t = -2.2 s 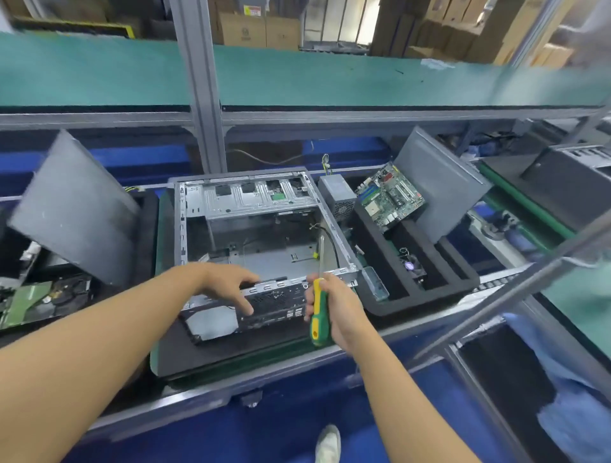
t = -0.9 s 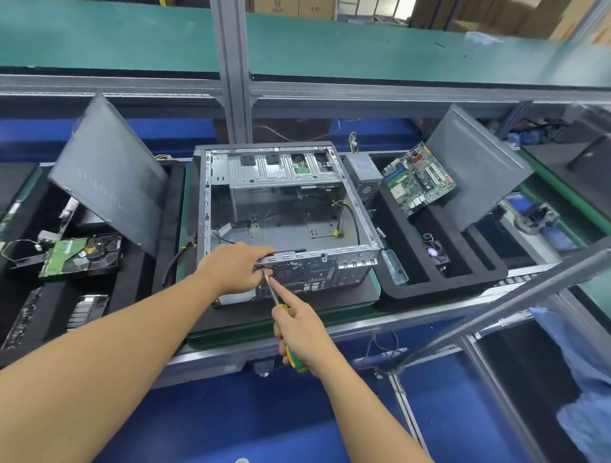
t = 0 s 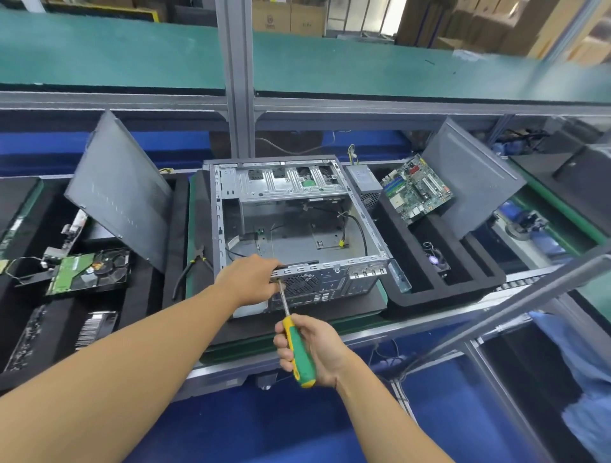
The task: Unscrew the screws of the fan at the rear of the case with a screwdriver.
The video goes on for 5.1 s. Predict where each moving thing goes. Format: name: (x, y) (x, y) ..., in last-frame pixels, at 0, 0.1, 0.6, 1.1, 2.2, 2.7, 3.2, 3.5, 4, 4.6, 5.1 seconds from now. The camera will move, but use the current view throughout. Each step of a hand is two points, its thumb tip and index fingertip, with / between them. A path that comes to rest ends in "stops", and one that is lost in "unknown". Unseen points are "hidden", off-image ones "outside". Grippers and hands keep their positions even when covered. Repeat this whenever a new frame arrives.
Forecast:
green and yellow screwdriver: (292, 334) (292, 335) (297, 323) (294, 332) (291, 322) (295, 334) (302, 324) (292, 337) (299, 324) (294, 335) (293, 334)
left hand: (283, 282)/(282, 268) (283, 282)/(280, 273) (279, 281)/(268, 280) (280, 280)/(275, 278) (283, 282)/(275, 284) (281, 281)/(279, 280) (279, 280)/(276, 280) (279, 281)/(271, 280) (279, 281)/(277, 279) (278, 280)/(282, 262) (276, 279)/(283, 263)
right hand: (284, 319)/(276, 332) (284, 322)/(280, 334) (288, 318)/(297, 333) (288, 321)/(288, 338) (287, 325)/(297, 327) (293, 329)/(278, 333) (300, 328)/(305, 316) (293, 333)/(279, 344) (297, 329)/(302, 337) (292, 337)/(280, 333) (292, 330)/(281, 337)

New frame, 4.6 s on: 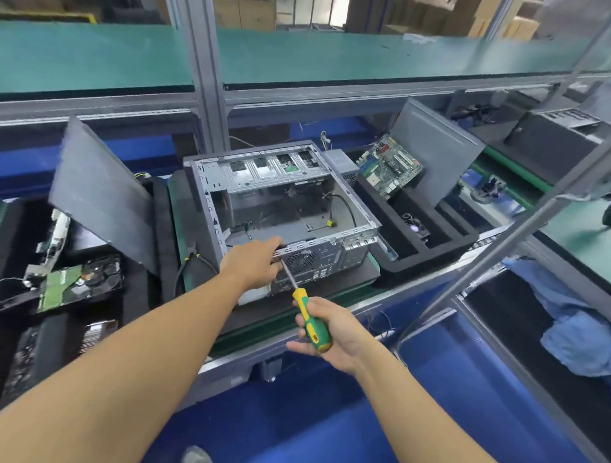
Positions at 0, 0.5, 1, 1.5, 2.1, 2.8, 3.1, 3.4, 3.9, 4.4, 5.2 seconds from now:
right hand: (303, 306)/(291, 306) (302, 300)/(293, 309) (301, 303)/(303, 316) (301, 304)/(290, 317) (307, 301)/(314, 314) (302, 306)/(284, 313) (296, 304)/(303, 308) (302, 303)/(288, 317) (295, 306)/(307, 311) (302, 303)/(289, 315) (302, 298)/(289, 313)

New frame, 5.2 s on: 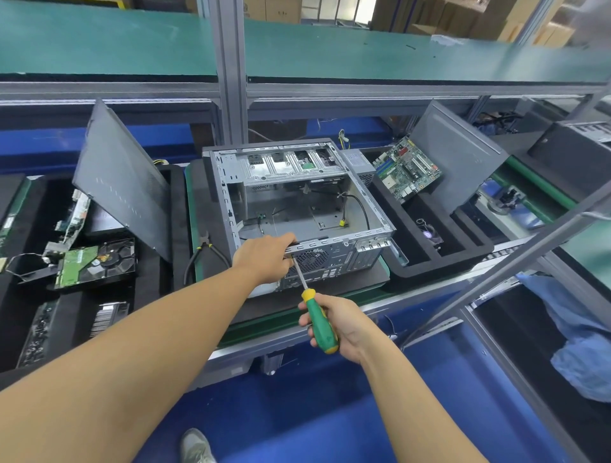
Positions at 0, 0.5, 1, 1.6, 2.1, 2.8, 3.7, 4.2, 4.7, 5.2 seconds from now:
green and yellow screwdriver: (312, 305) (310, 305) (317, 303) (312, 306) (313, 304) (312, 304) (312, 303) (312, 303) (326, 305) (346, 237)
small metal screw: hidden hidden hidden hidden hidden hidden (295, 259) (295, 259) (300, 258) (327, 223)
left hand: (290, 256)/(292, 242) (290, 255)/(292, 241) (291, 255)/(292, 240) (290, 255)/(291, 241) (290, 256)/(291, 240) (291, 255)/(293, 241) (289, 262)/(292, 272) (299, 254)/(299, 259) (300, 254)/(303, 256) (326, 225)/(332, 229)
right hand: (312, 296)/(298, 311) (308, 292)/(300, 307) (311, 297)/(309, 301) (313, 299)/(298, 310) (304, 297)/(310, 302) (307, 298)/(305, 303) (305, 298)/(305, 302) (304, 299)/(304, 303) (311, 299)/(314, 308) (329, 225)/(331, 233)

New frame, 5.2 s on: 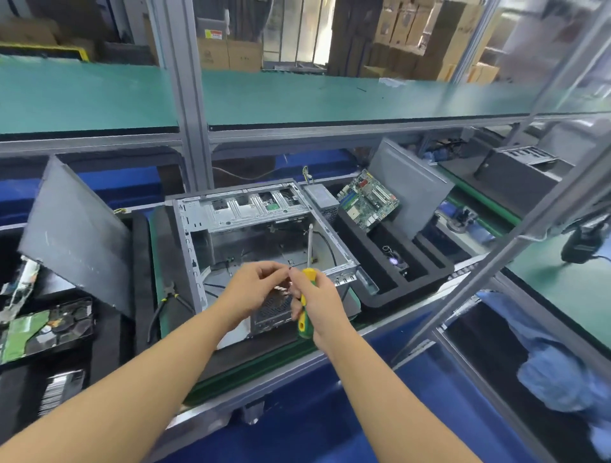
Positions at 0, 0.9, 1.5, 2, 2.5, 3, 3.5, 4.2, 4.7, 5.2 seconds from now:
green and yellow screwdriver: (308, 282) (338, 238) (382, 256) (376, 265) (381, 254) (354, 225) (333, 259) (322, 344) (314, 340) (319, 343)
small metal screw: (289, 269) (326, 232) hidden hidden hidden hidden hidden hidden hidden hidden
left hand: (288, 271)/(295, 275) (320, 235)/(332, 230) (363, 247)/(364, 251) (352, 260)/(351, 265) (369, 230)/(372, 230) (323, 241)/(313, 239) (275, 308)/(285, 279) (283, 300)/(293, 279) stops
right hand: (291, 272)/(293, 278) (325, 236)/(323, 240) (381, 265)/(384, 263) (378, 270)/(379, 273) (376, 259)/(378, 261) (344, 225)/(353, 231) (323, 260)/(334, 262) (322, 337)/(311, 321) (309, 336)/(299, 313) (313, 335)/(304, 314)

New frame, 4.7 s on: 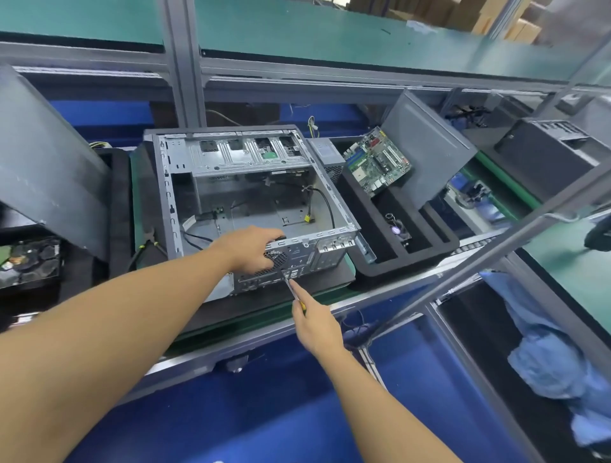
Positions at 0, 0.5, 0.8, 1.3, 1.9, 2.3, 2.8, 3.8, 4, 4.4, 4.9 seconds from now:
right hand: (296, 300)/(288, 275) (301, 300)/(294, 277) (299, 300)/(292, 278) (298, 303)/(291, 281) (298, 298)/(292, 277) (294, 305)/(286, 312) (295, 306)/(284, 316) (298, 301)/(281, 317) (297, 307)/(282, 318) (300, 303)/(290, 319) (299, 305)/(303, 323)

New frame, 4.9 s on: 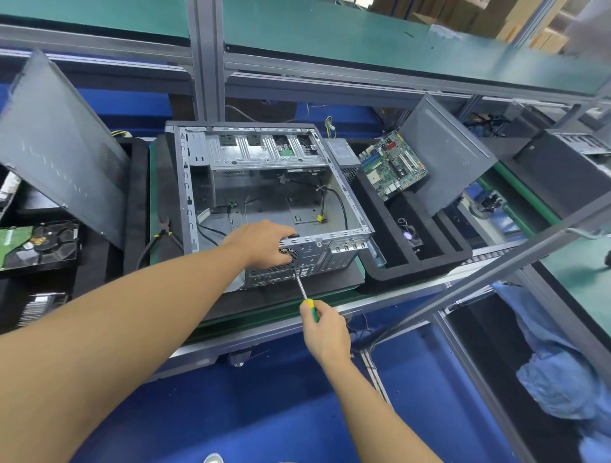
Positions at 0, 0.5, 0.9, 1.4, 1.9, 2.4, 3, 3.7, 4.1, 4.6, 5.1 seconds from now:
right hand: (308, 304)/(311, 322) (303, 307)/(285, 317) (305, 307)/(296, 316) (305, 304)/(290, 320) (303, 306)/(303, 318) (307, 308)/(291, 321) (303, 306)/(306, 316) (309, 312)/(296, 317) (309, 311)/(310, 314) (308, 316)/(296, 320) (304, 316)/(311, 319)

